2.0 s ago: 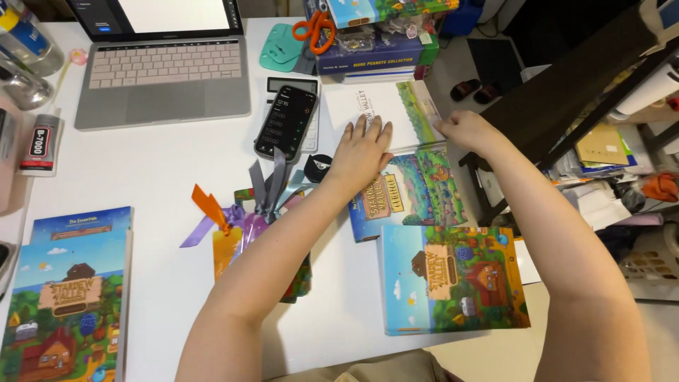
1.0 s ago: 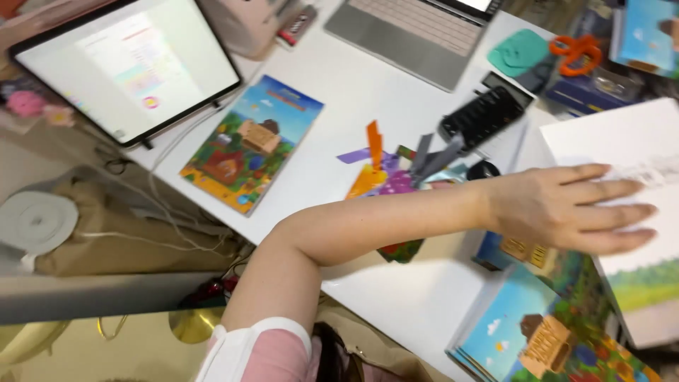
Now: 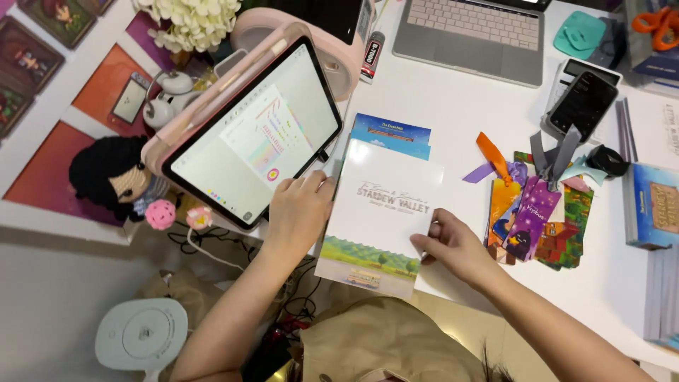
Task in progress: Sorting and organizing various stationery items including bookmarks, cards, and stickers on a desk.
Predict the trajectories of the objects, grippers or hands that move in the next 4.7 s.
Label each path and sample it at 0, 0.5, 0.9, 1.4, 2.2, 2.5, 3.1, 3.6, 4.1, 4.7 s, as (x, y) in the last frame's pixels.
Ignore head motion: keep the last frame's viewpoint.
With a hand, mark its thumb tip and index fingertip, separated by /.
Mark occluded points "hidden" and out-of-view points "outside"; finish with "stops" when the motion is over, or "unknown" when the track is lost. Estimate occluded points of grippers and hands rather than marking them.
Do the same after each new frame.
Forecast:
white Stardew Valley booklet: (379, 215) (375, 217) (377, 216) (375, 216) (373, 229) (329, 244) (333, 256) (338, 257) (340, 250) (356, 247)
sky-blue Stardew Valley farm booklet: (390, 149) (390, 149) (390, 149) (390, 149) (368, 137) (327, 150) (313, 156) (318, 157) (324, 154) (351, 153)
left hand: (328, 199)/(330, 183) (345, 180)/(331, 165) (363, 186)/(336, 170) (358, 189)/(334, 187) (330, 195)/(333, 179) (300, 215)/(309, 196) (291, 225)/(298, 206) (294, 224)/(298, 206) (298, 221)/(303, 199) (320, 210)/(324, 189)
right hand: (418, 238)/(419, 226) (408, 232)/(421, 229) (408, 234)/(418, 227) (415, 223)/(420, 216) (414, 228)/(404, 194) (397, 135)/(392, 138) (360, 142)/(378, 113) (344, 136)/(354, 122) (350, 130)/(363, 123) (389, 98)/(385, 108)

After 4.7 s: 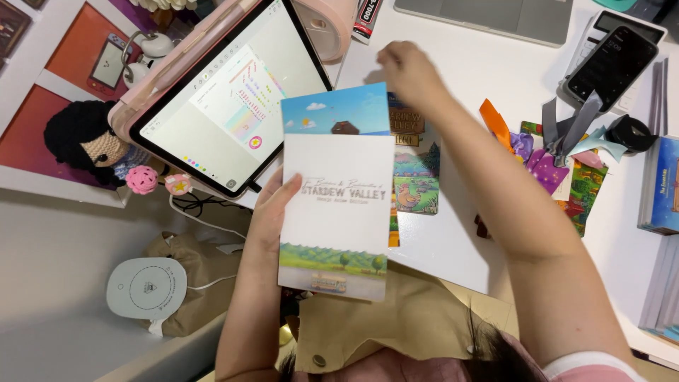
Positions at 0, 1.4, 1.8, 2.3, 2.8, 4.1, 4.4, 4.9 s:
white Stardew Valley booklet: (336, 215) (389, 198) (370, 186) (367, 182) (367, 179) (368, 163) stops
sky-blue Stardew Valley farm booklet: (336, 117) (398, 127) (390, 119) (389, 114) (386, 111) (388, 99) stops
left hand: (298, 176)/(307, 155) (364, 163)/(343, 138) (345, 151)/(331, 126) (340, 160)/(332, 131) (344, 154)/(343, 113) (330, 160)/(336, 134) stops
right hand: (383, 56)/(380, 69) (404, 192)/(438, 212) (395, 190)/(416, 201) (401, 176)/(422, 187) (401, 163)/(430, 142) (389, 153)/(378, 134) (412, 115)/(418, 78) (401, 192)/(378, 169)

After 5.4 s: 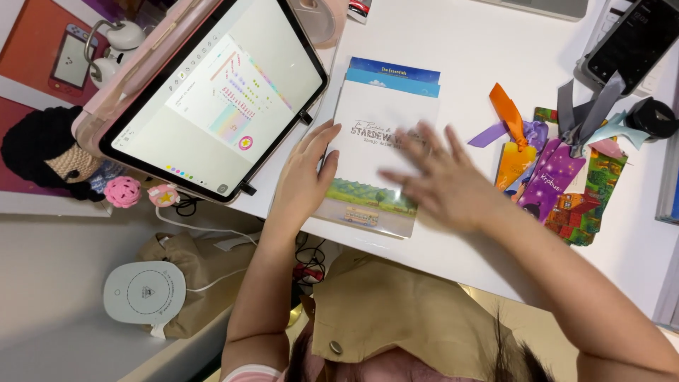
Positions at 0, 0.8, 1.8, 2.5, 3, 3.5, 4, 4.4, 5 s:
white Stardew Valley booklet: (377, 157) (373, 159) (380, 156) (383, 152) (376, 164) (346, 148) (345, 141) (338, 140) (328, 141)
left hand: (333, 153)/(338, 127) (332, 154)/(338, 127) (406, 238)/(422, 228) (408, 221)/(405, 215) (352, 205)/(334, 186) (282, 196)/(270, 165) (251, 198)/(247, 157) (261, 175)/(200, 147) (246, 83)/(260, 64)
right hand: (407, 186)/(381, 163) (395, 194)/(370, 156) (484, 180)/(478, 147) (496, 181)/(493, 148) (493, 184)/(491, 153) (487, 184)/(483, 157) (480, 184)/(475, 157) (425, 148)/(419, 119) (315, 55)/(302, 44)

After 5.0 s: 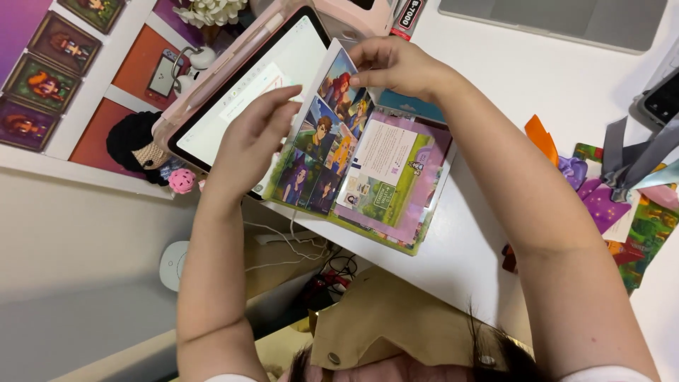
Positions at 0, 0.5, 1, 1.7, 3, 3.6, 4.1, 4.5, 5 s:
white Stardew Valley booklet: (350, 159) (354, 158) (392, 172) (396, 176) (405, 177) stops
purple Krobus bookmark with gray ribbon: (599, 207) (599, 207) hidden hidden (604, 234) (379, 188) (366, 185) stops
left hand: (279, 107)/(298, 90) (330, 88)/(323, 80) (377, 133)/(377, 126) (386, 173)/(378, 140) (327, 212)/(344, 190) (316, 220)/(333, 212) (357, 232)/(353, 201) (363, 237)/(360, 207) (549, 297)/(561, 255)
right hand: (351, 83)/(341, 72) (351, 86)/(340, 72) (436, 105)/(414, 70) (472, 140)/(448, 117) (672, 214)/(674, 188) (389, 150)/(380, 140) (472, 123)/(476, 107) outside (622, 242)/outside

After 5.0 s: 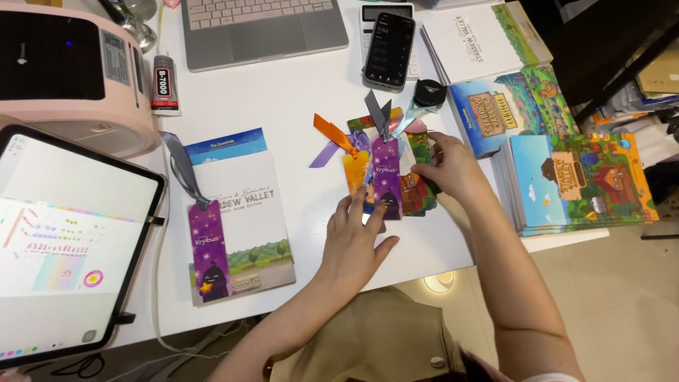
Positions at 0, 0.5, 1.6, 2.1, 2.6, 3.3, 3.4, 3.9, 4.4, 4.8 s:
illustrated farm card with text: (412, 172) (462, 133) (275, 226) (240, 239) (241, 242) (231, 247) stops
left hand: (394, 238)/(381, 204) (392, 226)/(378, 194) (211, 262)/(203, 242) (201, 269)/(187, 253) (205, 263)/(193, 246) (210, 264)/(196, 247) (209, 264)/(197, 247) (201, 265)/(194, 245) (202, 261)/(194, 243) (204, 271)/(188, 250)
right hand: (412, 170)/(431, 137) (479, 141)/(489, 116) (309, 224)/(292, 196) (268, 255)/(261, 211) (260, 263)/(251, 224) (243, 271)/(232, 254) (242, 273)/(232, 254) (247, 268)/(240, 246) (248, 266)/(241, 246) (253, 270)/(242, 243)

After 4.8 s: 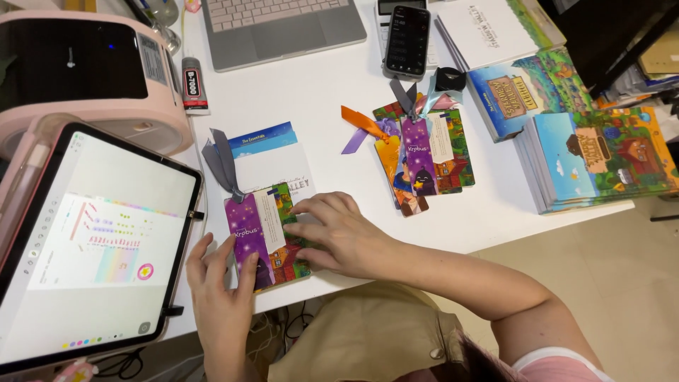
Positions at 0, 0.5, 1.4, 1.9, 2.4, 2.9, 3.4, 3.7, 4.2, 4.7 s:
sky-blue Stardew Valley farm booklet: hidden hidden outside (515, 30) outside outside outside outside outside outside
clear plastic tub of stickers: hidden hidden outside outside outside outside outside outside outside (477, 170)
left hand: (254, 259)/(235, 240) (279, 262)/(255, 230) (423, 200)/(420, 188) (428, 196)/(424, 186) (500, 53)/(455, 56) outside outside outside outside (502, 229)/(408, 167)
right hand: (300, 255)/(289, 230) (460, 146)/(459, 105) outside (554, 44)/(550, 31) (578, 12)/(565, 1) outside outside outside (604, 14)/outside (529, 206)/(480, 130)

